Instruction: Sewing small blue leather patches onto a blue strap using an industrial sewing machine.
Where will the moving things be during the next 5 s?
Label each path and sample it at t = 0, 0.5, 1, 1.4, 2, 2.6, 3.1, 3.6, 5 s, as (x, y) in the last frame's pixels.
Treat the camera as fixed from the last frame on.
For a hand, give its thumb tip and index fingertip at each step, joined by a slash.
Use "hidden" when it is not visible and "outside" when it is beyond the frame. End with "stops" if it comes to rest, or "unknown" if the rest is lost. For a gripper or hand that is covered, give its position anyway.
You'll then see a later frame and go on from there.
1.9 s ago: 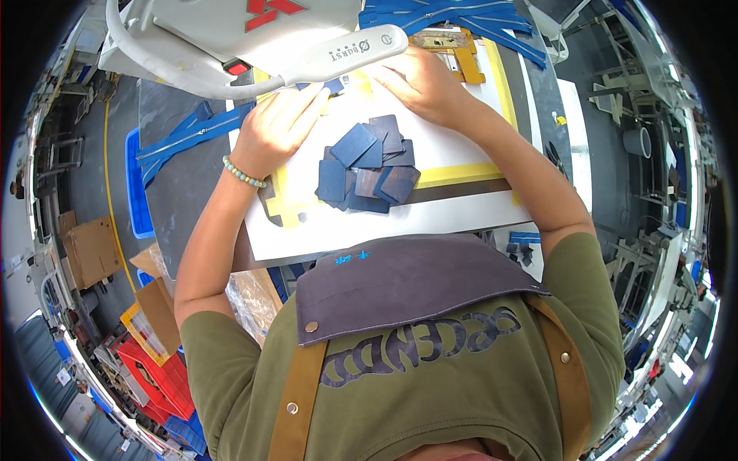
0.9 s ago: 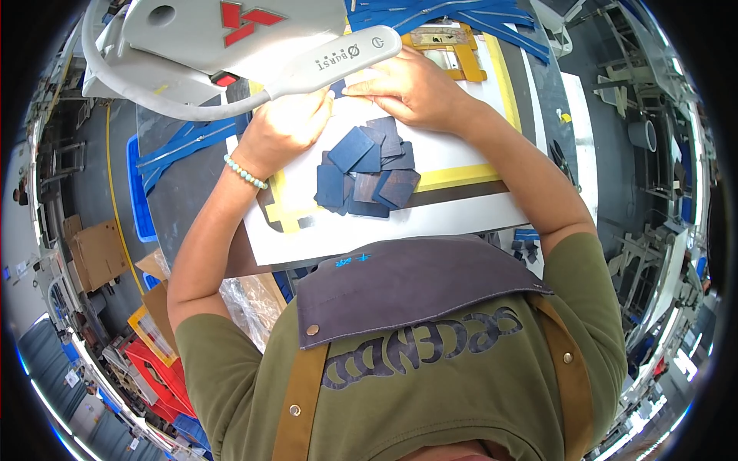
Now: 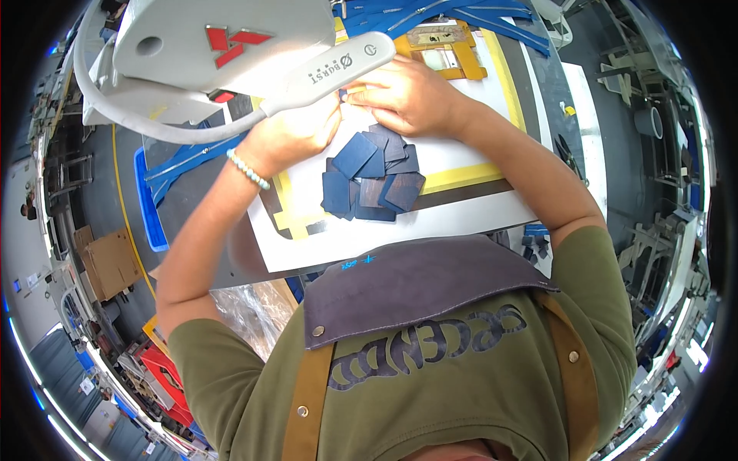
small dark blue leather patch: (343, 95) (327, 104) (339, 94) (334, 95) (333, 89) (331, 90) (334, 93) (330, 100) (330, 98)
left hand: (323, 113)/(333, 98) (313, 99)/(310, 93) (327, 91)/(326, 91) (302, 121)/(318, 104) (301, 111)/(302, 112) (310, 110)/(309, 112) (303, 123)/(324, 103) (310, 113)/(319, 97) (319, 125)/(321, 109)
right hand: (374, 109)/(355, 100) (369, 116)/(347, 102) (363, 110)/(349, 102) (370, 84)/(353, 77) (368, 88)/(353, 82) (361, 90)/(351, 86) (362, 103)/(354, 101) (366, 108)/(342, 101) (467, 23)/(452, 10)

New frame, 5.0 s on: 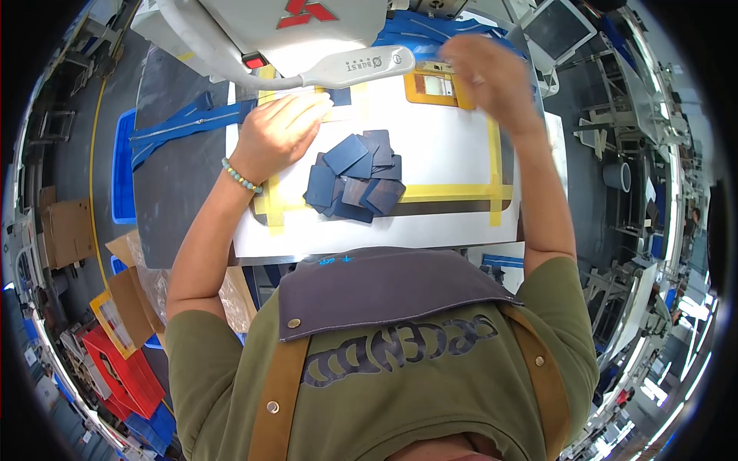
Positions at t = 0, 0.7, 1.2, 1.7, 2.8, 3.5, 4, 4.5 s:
blue zipper strap: hidden (390, 88) (402, 89) (405, 88) (388, 90) (414, 89) (417, 96) (428, 97)
left hand: (319, 118)/(325, 104) (335, 120)/(338, 100) (336, 120)/(341, 99) (334, 120)/(342, 96) (337, 121)/(343, 100) (338, 119)/(341, 104) stops
right hand: (477, 58)/(468, 44) (431, 91)/(405, 77) (423, 72)/(401, 39) (398, 35)/(379, 22) (409, 103)/(395, 95) (478, 102)/(466, 88) (465, 103)/(450, 91) (526, 99)/(504, 76)

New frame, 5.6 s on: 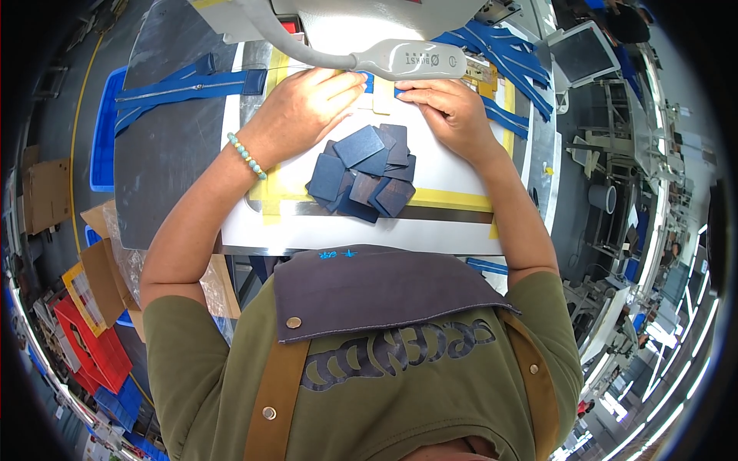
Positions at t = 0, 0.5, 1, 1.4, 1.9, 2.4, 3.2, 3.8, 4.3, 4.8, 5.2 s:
blue zipper strap: (490, 111) (463, 101) (466, 102) (482, 106) (471, 103) (470, 103) (472, 103) (488, 107) (488, 104) (492, 107) (494, 108)
left hand: (348, 112)/(355, 91) (329, 109)/(340, 89) (333, 118)/(342, 94) (345, 119)/(353, 93) (344, 111)/(351, 94) (339, 112)/(355, 94) (326, 112)/(349, 95) (323, 105)/(351, 95) stops
right hand: (418, 105)/(404, 96) (378, 123)/(367, 89) (371, 131)/(362, 95) (398, 103)/(390, 85) (388, 115)/(375, 95) (388, 115)/(377, 94) (383, 113)/(374, 94) (404, 108)/(391, 94) (401, 109)/(390, 92) stops

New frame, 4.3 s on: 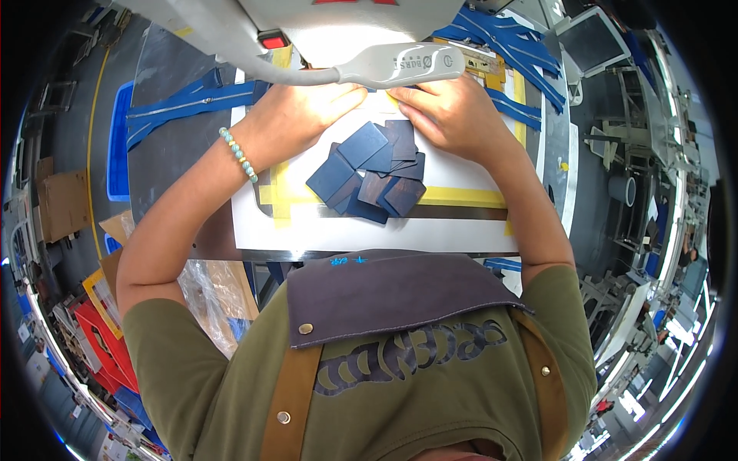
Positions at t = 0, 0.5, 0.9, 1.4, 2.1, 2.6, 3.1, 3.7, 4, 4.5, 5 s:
small dark blue leather patch: hidden (369, 84) (365, 81) (366, 81) (368, 80) (370, 82) (373, 84) (357, 90) (350, 92) (342, 93) (290, 87)
blue zipper strap: (498, 101) (503, 105) (504, 106) (501, 94) (506, 113) (399, 140) (459, 129) (425, 117) (417, 117) (409, 127) (249, 207)
left hand: (329, 108)/(356, 97) (333, 107)/(356, 95) (330, 108)/(349, 92) (318, 115)/(326, 88) (320, 115)/(335, 84) (374, 149)/(378, 94) (357, 105)/(355, 88) (352, 109)/(341, 96) (345, 95)/(345, 105) (326, 85)/(339, 102) (276, 156)/(297, 110)
right hand: (411, 111)/(398, 95) (411, 112)/(397, 97) (409, 111)/(393, 94) (413, 103)/(398, 84) (415, 89)/(416, 71) (412, 180)/(415, 164) (448, 94)/(420, 98) (411, 111)/(410, 115) (408, 115)/(406, 118) (402, 134)/(394, 118) (364, 350)/(300, 303)

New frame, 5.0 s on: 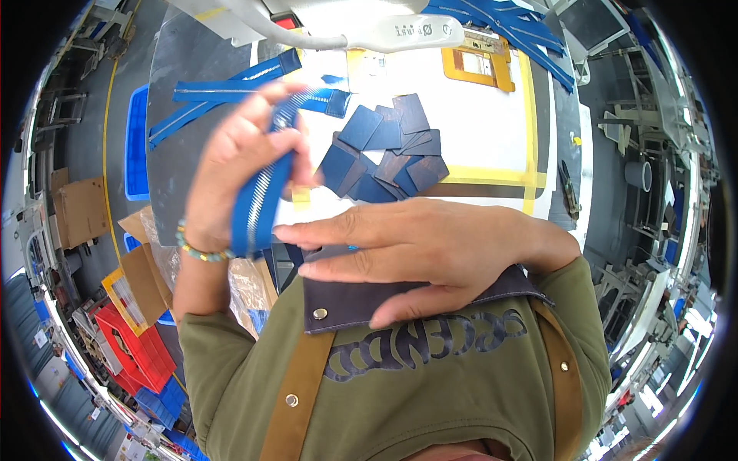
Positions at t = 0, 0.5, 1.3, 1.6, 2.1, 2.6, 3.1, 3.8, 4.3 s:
small dark blue leather patch: (299, 74) (269, 78) hidden hidden hidden hidden hidden hidden hidden
blue zipper strap: (263, 179) (208, 95) (202, 105) (193, 105) stops
small dark blue leather patch: hidden (410, 114) (409, 106) (395, 117) (343, 71) (365, 70) (376, 69) (378, 69) (359, 73)
left hand: (287, 124)/(306, 86) (197, 103)/(180, 105) (182, 111)/(179, 92) (372, 153)/(377, 121) (316, 97)/(338, 81) (335, 86)/(352, 75) (354, 80)/(364, 74) (348, 83)/(359, 79) (342, 77)/(336, 73)
right hand: (380, 315)/(312, 263) (440, 211)/(414, 182) (427, 127)/(425, 114) (423, 120)/(415, 115) (410, 93)/(415, 83) (398, 91)/(388, 73) (407, 81)/(398, 67) (399, 85)/(389, 73) (391, 100)/(377, 76)

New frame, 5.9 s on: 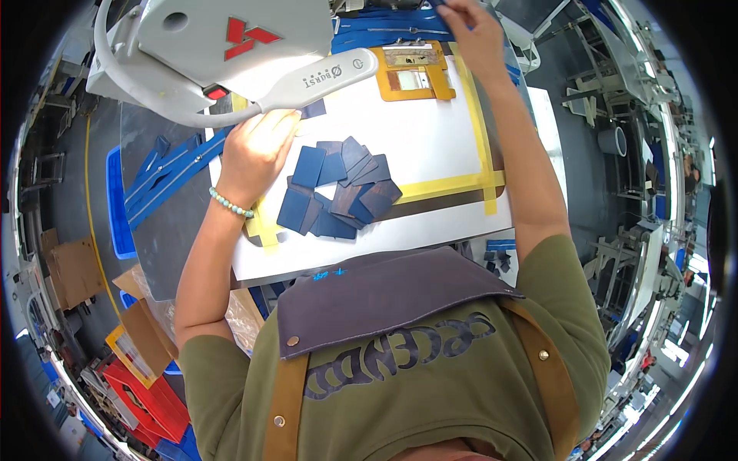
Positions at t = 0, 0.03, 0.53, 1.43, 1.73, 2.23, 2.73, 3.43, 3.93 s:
blue zipper strap: (432, 9) (438, 8) (373, 84) (376, 88) (392, 87) (415, 86) (378, 90) (363, 91) (418, 86)
left hand: (292, 131)/(296, 115) (292, 130)/(296, 115) (293, 124)/(293, 112) (313, 131)/(312, 110) (312, 131)/(311, 113) (312, 132)/(311, 109) (312, 131)/(314, 109) (311, 131)/(311, 114) (300, 136)/(302, 114)
right hand: (438, 17)/(442, 16) (442, 16)/(444, 15) (361, 87)/(355, 69) (416, 87)/(393, 77) (482, 69)/(459, 51) (360, 131)/(342, 109) (344, 53)/(333, 40) (380, 99)/(367, 96) (340, 125)/(326, 110)

